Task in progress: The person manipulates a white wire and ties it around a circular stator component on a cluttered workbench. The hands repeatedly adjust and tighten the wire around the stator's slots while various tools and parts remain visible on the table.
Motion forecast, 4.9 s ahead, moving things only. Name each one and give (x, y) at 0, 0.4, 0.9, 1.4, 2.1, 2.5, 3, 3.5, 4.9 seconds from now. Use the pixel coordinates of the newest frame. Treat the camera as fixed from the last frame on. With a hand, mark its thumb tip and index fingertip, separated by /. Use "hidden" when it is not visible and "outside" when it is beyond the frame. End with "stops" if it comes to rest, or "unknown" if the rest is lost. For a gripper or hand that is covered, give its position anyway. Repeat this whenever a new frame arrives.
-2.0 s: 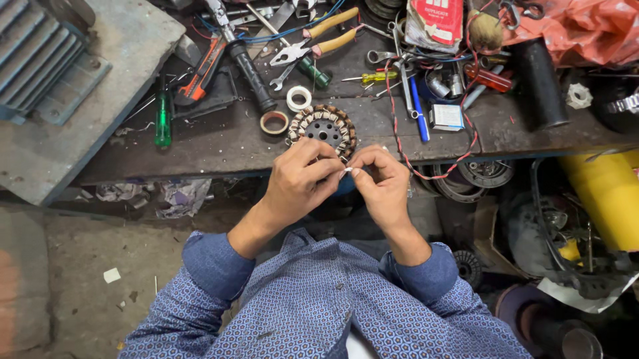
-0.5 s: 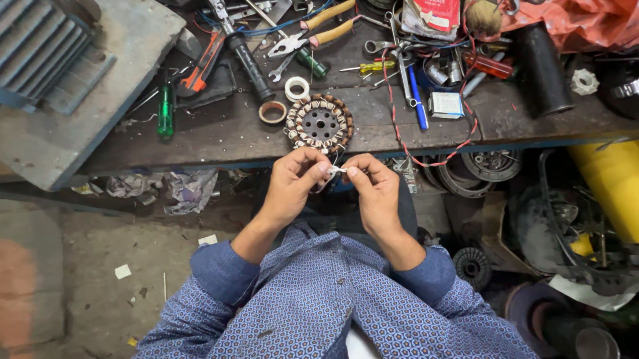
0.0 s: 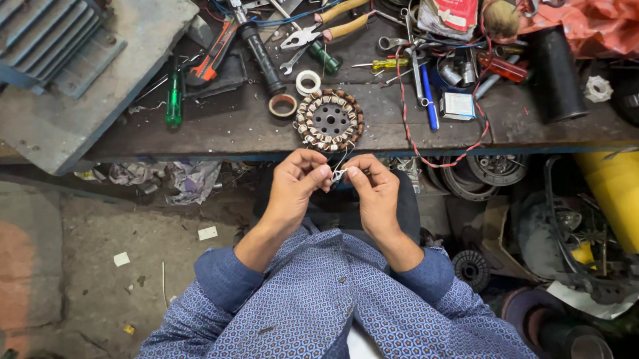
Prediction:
white wire: (337, 174) (336, 171) (332, 174) (329, 171) (330, 175) (321, 173) (322, 179) (321, 180) (336, 180)
left hand: (325, 168)/(324, 161) (337, 181)/(334, 183) (325, 179)/(320, 180) (323, 179)/(316, 181) (317, 177)/(312, 179) (313, 180)/(308, 183) (317, 185)/(313, 187) (314, 183)/(313, 186) (332, 187)/(333, 180)
right hand: (350, 169)/(347, 169) (348, 170)/(345, 171) (336, 182)/(342, 170) (373, 169)/(378, 162) (360, 178)/(362, 174) (358, 177)/(363, 168) (330, 187)/(333, 178) (329, 186)/(333, 170) (343, 174)/(341, 168)

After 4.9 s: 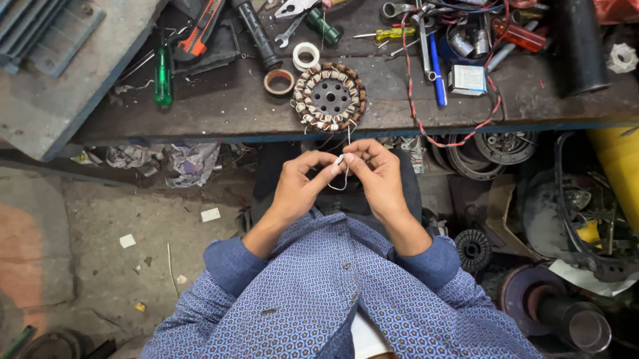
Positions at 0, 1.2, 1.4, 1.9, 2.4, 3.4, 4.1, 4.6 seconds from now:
white wire: (340, 162) (345, 159) (347, 160) (350, 159) (358, 161) (345, 144) (349, 163) (339, 163)
left hand: (335, 169)/(337, 161) (340, 161)/(341, 162) (341, 163)/(343, 163) (347, 164)/(349, 163) (354, 160)/(354, 160) (346, 170)/(343, 163) (324, 158)/(324, 160) (318, 168)/(314, 169)
right hand: (348, 155)/(345, 149) (352, 162)/(354, 157) (351, 162)/(355, 158) (355, 158)/(362, 155) (362, 165)/(368, 162) (354, 168)/(359, 163) (392, 163)/(391, 161) (381, 158)/(382, 152)

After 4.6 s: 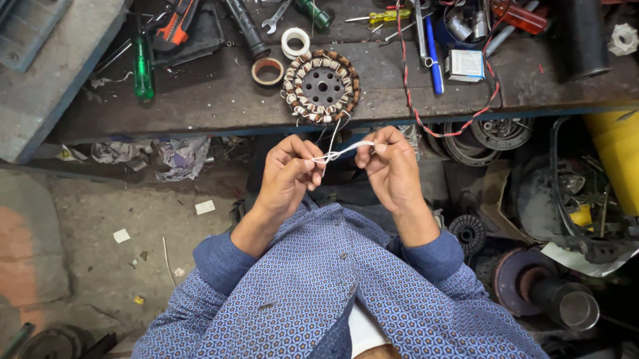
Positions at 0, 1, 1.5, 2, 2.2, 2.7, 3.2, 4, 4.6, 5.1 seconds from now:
white wire: (332, 155) (345, 159) (345, 158) (340, 162) (339, 160) (325, 169) (333, 165) (354, 156) stops
left hand: (310, 160)/(306, 161) (306, 169)/(305, 169) (300, 165)/(299, 164) (327, 189)/(325, 185) (329, 188)/(327, 174) (325, 191)/(325, 190) (327, 198)/(319, 195) (338, 185)/(335, 178) (362, 170)/(364, 169) (353, 165)/(349, 168)
right hand: (375, 148)/(376, 142) (377, 157)/(378, 153) (404, 151)/(400, 149) (404, 145)/(400, 143) (402, 148)/(399, 146) (340, 190)/(344, 169) (372, 159)/(373, 158) (403, 158)/(399, 163) (376, 165)/(382, 168) (376, 165)/(375, 158)

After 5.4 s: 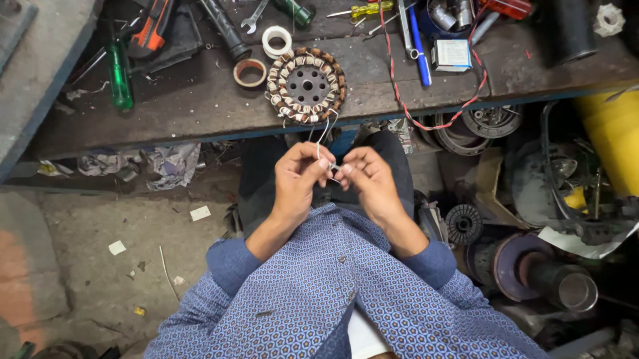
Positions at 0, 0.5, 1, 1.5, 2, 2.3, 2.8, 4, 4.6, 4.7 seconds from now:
white wire: (323, 156) (317, 175) (318, 175) (316, 168) (310, 168) (313, 160) (323, 163) (303, 152) (371, 136) (396, 133)
left hand: (325, 159)/(325, 159) (307, 193)/(309, 200) (294, 172)/(297, 171) (293, 170)/(300, 170) (295, 176)/(286, 161) (311, 183)/(309, 177) (316, 180)/(314, 175) (290, 158)/(296, 157) (322, 179)/(321, 173) (323, 178)/(322, 166)
right hand: (347, 166)/(346, 157) (334, 175)/(330, 158) (339, 162)/(334, 165) (356, 153)/(352, 150) (332, 165)/(332, 162) (324, 171)/(325, 151) (349, 165)/(353, 150) (328, 162)/(331, 156) (473, 88)/(458, 88) (496, 89)/(476, 91)

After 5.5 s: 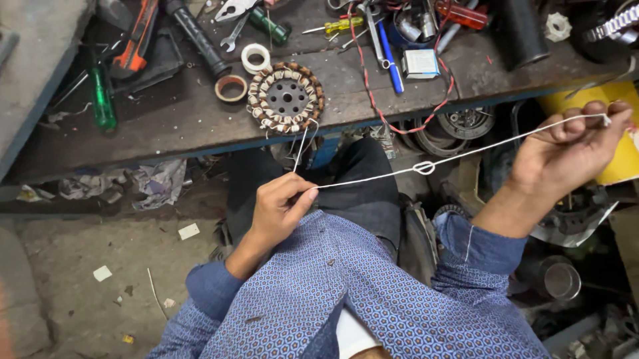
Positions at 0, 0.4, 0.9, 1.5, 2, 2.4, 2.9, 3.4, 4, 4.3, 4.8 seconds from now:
white wire: (399, 173) (409, 164) (410, 168) (301, 180) (373, 177) (441, 183) (383, 191) (326, 195) (317, 198) (333, 185) (398, 214)
left hand: (315, 191)/(312, 189) (305, 193)/(301, 181) (301, 195)/(297, 188) (302, 207)/(291, 222) (296, 201)/(292, 207) (257, 210)/(250, 220) (271, 183)/(271, 174) (291, 141)/(293, 139) (296, 146)/(294, 151) (298, 144)/(298, 146) (313, 147)/(324, 145)
right hand: (631, 120)/(612, 115) outside outside/(628, 129) (326, 163)/(319, 168) (452, 195)/(439, 203) outside/(612, 238) (550, 205)/(527, 176) (373, 209)/(363, 204) (339, 213)/(332, 208) (402, 220)/(394, 201) (559, 286)/(530, 231)

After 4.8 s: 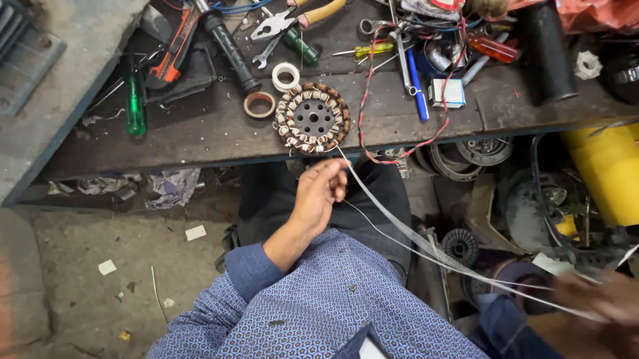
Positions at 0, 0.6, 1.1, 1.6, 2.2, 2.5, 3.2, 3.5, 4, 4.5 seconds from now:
white wire: (419, 241) (345, 220) (339, 210) (336, 199) (337, 208) (335, 211) (329, 200) (330, 202) (326, 169) (338, 198)
left hand: (337, 166)/(348, 165) (340, 155)/(337, 135) (331, 150)/(339, 138) (322, 167)/(321, 160) (323, 193)/(321, 185) (326, 183)/(325, 174) (322, 164)/(323, 165) (323, 167)/(321, 165) (324, 175)/(325, 175) (363, 259)/(354, 256)
right hand: (586, 334)/(557, 274) (337, 190)/(344, 160) (324, 186)/(319, 181) (342, 182)/(343, 176) (337, 151)/(339, 149) (334, 166)/(331, 169) (336, 162)/(332, 163) (327, 157)/(326, 159) (326, 198)/(330, 199) (368, 198)/(347, 205)

